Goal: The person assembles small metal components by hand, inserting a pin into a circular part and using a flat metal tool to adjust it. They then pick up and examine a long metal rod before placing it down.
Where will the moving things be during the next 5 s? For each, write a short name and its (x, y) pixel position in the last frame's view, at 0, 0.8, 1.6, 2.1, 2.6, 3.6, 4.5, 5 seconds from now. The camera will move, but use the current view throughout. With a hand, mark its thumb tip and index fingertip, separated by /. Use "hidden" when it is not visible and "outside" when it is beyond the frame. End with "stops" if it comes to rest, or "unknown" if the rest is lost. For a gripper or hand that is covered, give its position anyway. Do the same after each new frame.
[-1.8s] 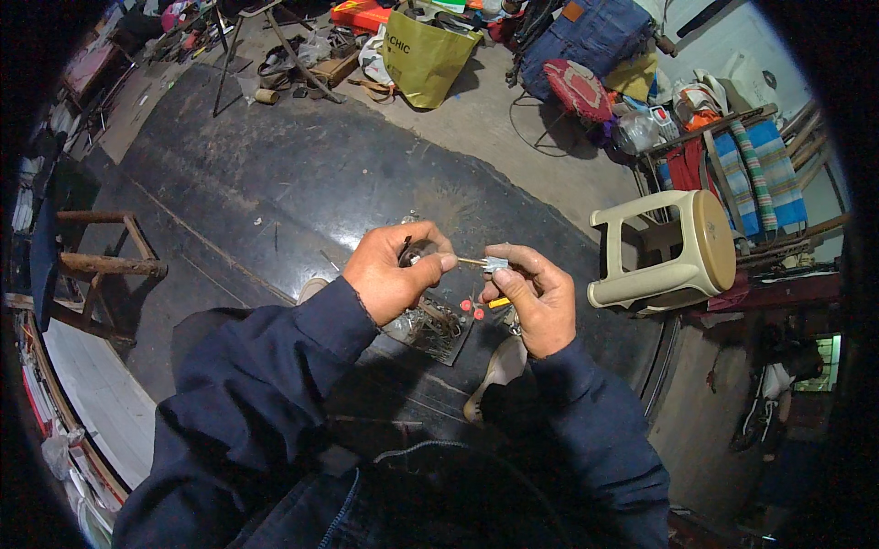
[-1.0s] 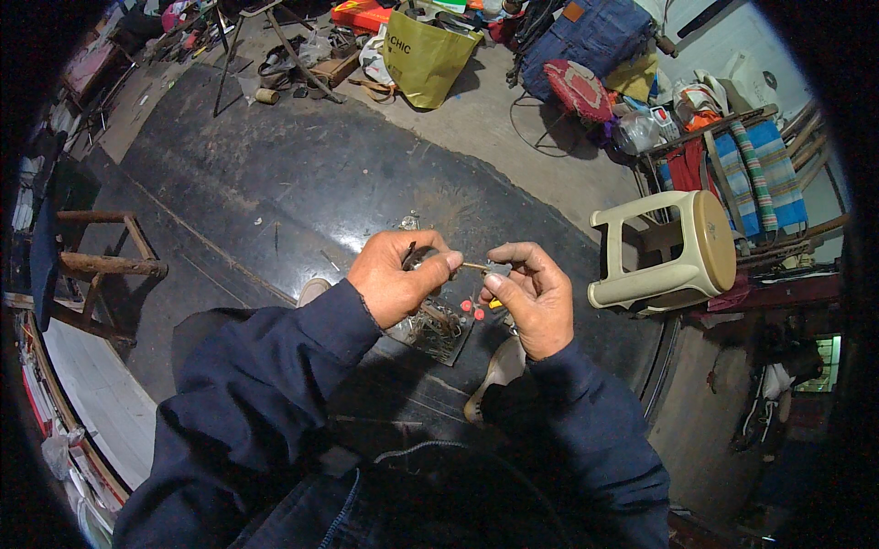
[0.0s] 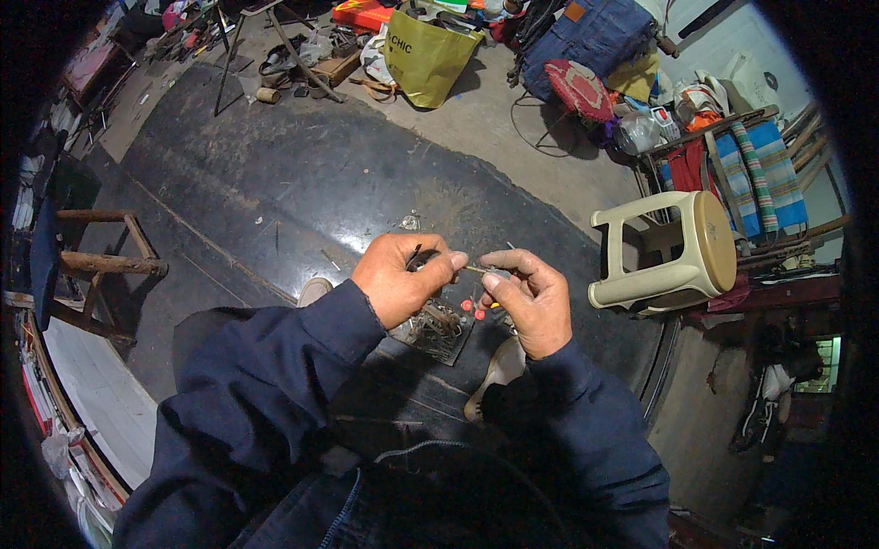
left hand: (460, 260)/(448, 280) (456, 272)/(452, 270) (455, 248)/(449, 270) (456, 261)/(455, 263) (456, 257)/(452, 266) (458, 260)/(456, 261) stops

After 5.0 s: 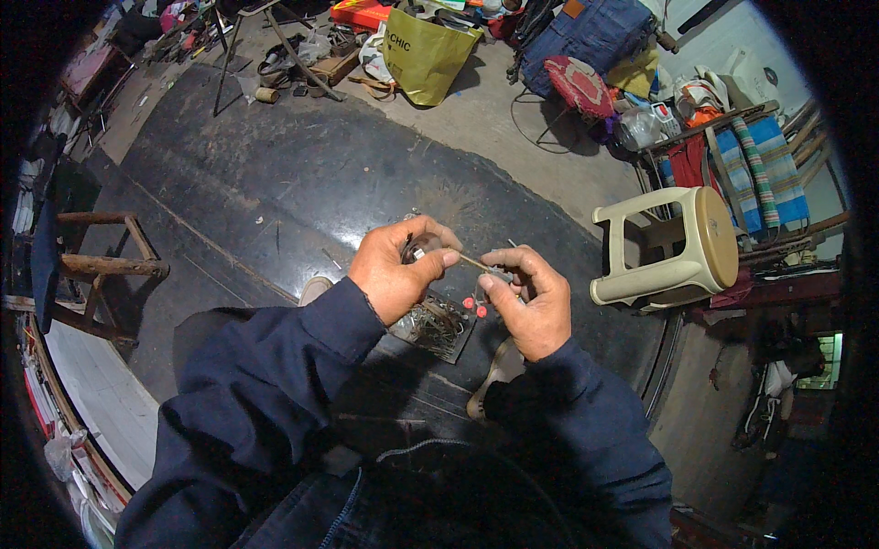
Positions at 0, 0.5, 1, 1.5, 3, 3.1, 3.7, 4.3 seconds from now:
thin brass pin: (471, 261) (474, 261) (487, 263) (497, 260) (471, 266) (465, 269) (469, 268) (475, 267)
round silver metal disc: (419, 251) (419, 250) (430, 262) (445, 280) (450, 279) (453, 285) (459, 280) (452, 263)
flat dark metal tool: (407, 248) (405, 247) (418, 255) (433, 274) (434, 271) (438, 274) (429, 273) (417, 259)
left hand: (453, 260)/(454, 253) (455, 252)/(453, 252) (467, 270)/(461, 275) (483, 289)/(477, 293) (457, 293)/(474, 235) (456, 298)/(477, 235) (457, 287)/(474, 257) (442, 264)/(453, 248)
right hand: (487, 285)/(489, 265) (488, 279)/(490, 260) (492, 268)/(493, 268) (493, 269)/(489, 277) (479, 279)/(475, 267) (471, 285)/(466, 274) (479, 279)/(476, 276) (487, 278)/(483, 266)

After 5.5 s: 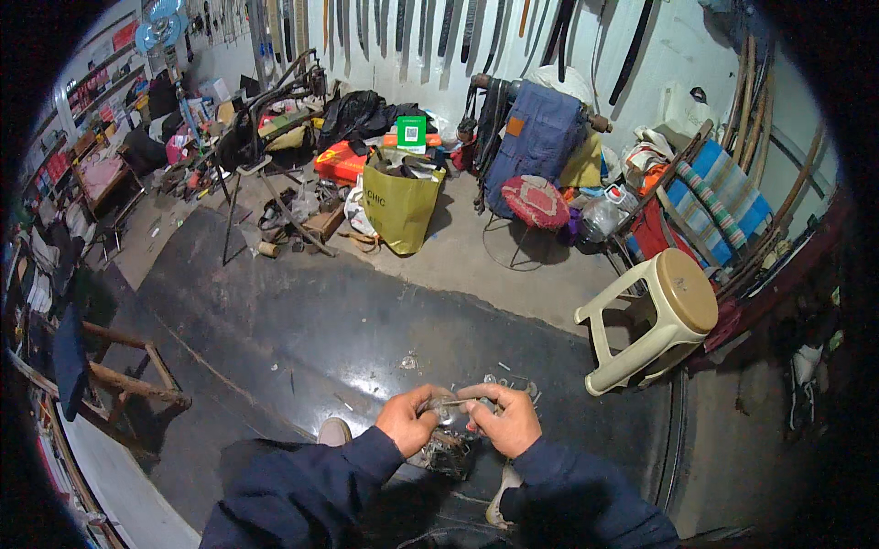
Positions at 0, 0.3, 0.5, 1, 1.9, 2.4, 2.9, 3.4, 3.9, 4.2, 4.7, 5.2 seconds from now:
thin brass pin: (453, 402) (461, 402) (470, 398) (487, 386) (488, 392) (474, 394) (469, 392) (475, 387) (470, 392) stops
round silver metal disc: (445, 409) (455, 406) (465, 405) (483, 400) (474, 398) (462, 399) (457, 398) (464, 392) stops
flat dark metal tool: (422, 408) (432, 403) (441, 399) (463, 385) (457, 382) (444, 386) stops
left hand: (437, 414)/(448, 398) (448, 411)/(458, 394) (456, 409)/(466, 393) (470, 400)/(482, 390) (462, 397)/(477, 388) (454, 402)/(467, 391) (446, 398)/(463, 387) (454, 393)/(469, 378) stops
right hand: (469, 406)/(462, 397) (477, 399)/(475, 390) (487, 393)/(484, 383) (504, 384)/(504, 375) (504, 382)/(506, 373) (490, 386)/(492, 379) (484, 385)/(485, 378) (491, 384)/(492, 375) (484, 387)/(485, 381) stops

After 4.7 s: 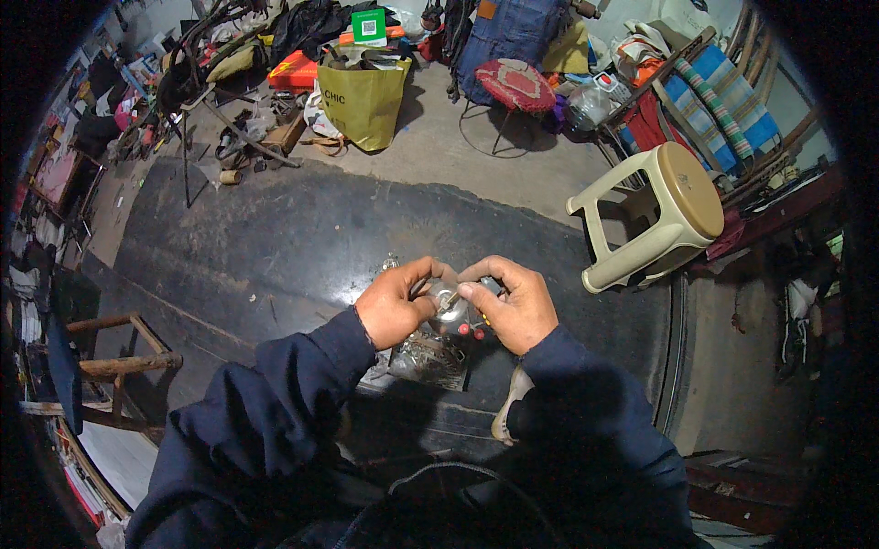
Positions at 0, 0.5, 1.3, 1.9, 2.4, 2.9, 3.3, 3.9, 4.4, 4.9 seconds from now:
thin brass pin: (452, 299) (452, 300) (447, 302) (445, 303) (440, 309) (434, 313) (429, 312) (422, 288) (430, 280) (447, 270)
round silver metal disc: (448, 302) (448, 304) (446, 304) (447, 302) (446, 304) (445, 299) (441, 292) (433, 265) stops
flat dark metal tool: (418, 288) (418, 288) (417, 288) (418, 286) (417, 285) (413, 280) (407, 273) (395, 259) stops
left hand: (436, 306)/(455, 283) (436, 303)/(455, 282) (435, 303)/(454, 281) (435, 302)/(454, 279) (437, 310)/(455, 285) (438, 303)/(455, 280) (435, 297)/(450, 274) (428, 270)/(436, 249) (424, 270)/(431, 248) (426, 271)/(431, 267)
right hand: (465, 289)/(467, 283) (465, 287)/(465, 282) (459, 289)/(466, 286) (464, 290)/(463, 280) (462, 296)/(465, 287) (461, 300)/(457, 292) (458, 309)/(449, 282) (435, 302)/(425, 308) (426, 294)/(426, 300) (461, 272)/(458, 283)

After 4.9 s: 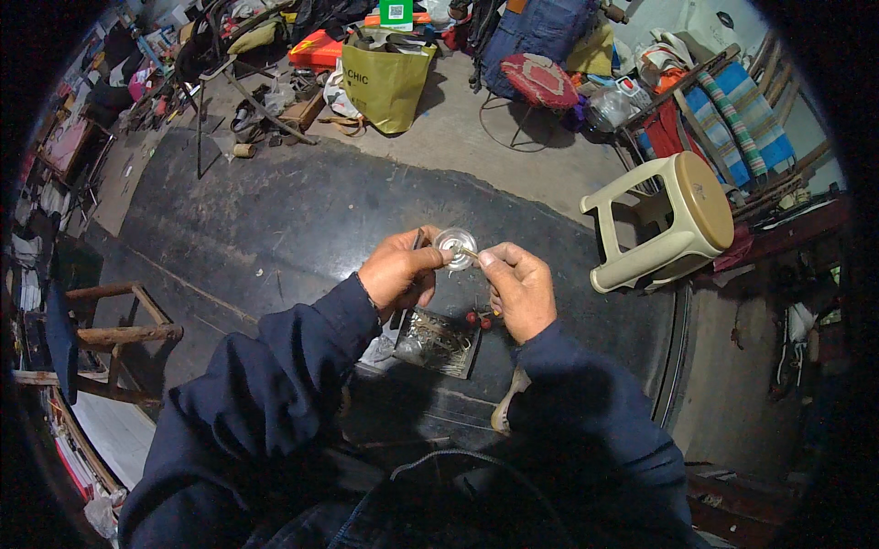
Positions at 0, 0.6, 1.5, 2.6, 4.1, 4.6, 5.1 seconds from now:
round silver metal disc: (456, 248) (455, 267) stops
left hand: (449, 253)/(453, 250) (449, 260)/(452, 272) stops

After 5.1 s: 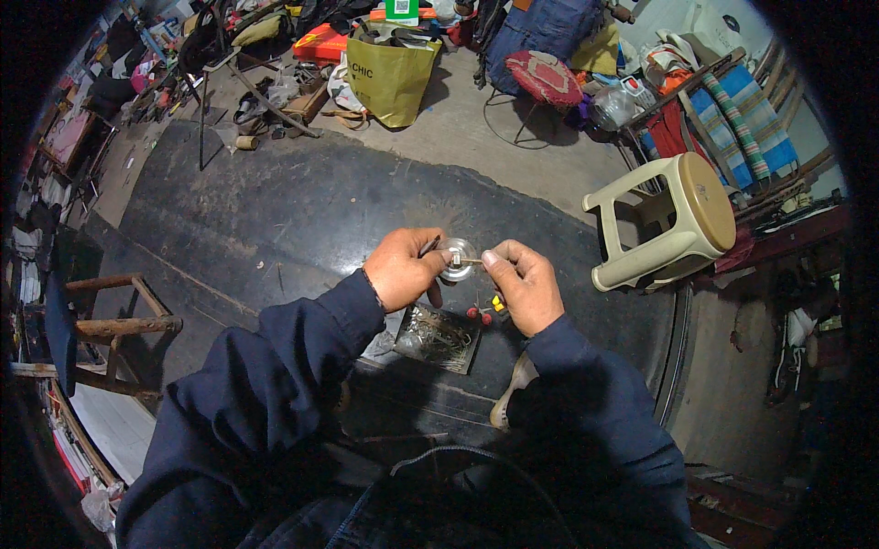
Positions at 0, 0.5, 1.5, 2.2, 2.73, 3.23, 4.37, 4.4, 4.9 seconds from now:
thin brass pin: (471, 261) (471, 260) (480, 255) (499, 244) (501, 246) (488, 252) (474, 249) stops
round silver metal disc: (456, 259) (456, 260) (462, 261) (479, 248) (480, 249) (472, 257) (466, 252) stops
left hand: (449, 256)/(451, 266) (449, 256)/(449, 265) (455, 261)/(460, 268) (460, 249)/(472, 242) (464, 256)/(472, 223) (464, 267)/(459, 254) (455, 248)/(452, 249) stops
right hand: (488, 251)/(487, 273) (485, 258)/(485, 271) (497, 248)/(493, 255) (518, 236)/(508, 244) (518, 235)/(513, 250) (509, 241)/(501, 253) (492, 245)/(490, 257) (492, 246)/(490, 257) (490, 245)/(486, 265)

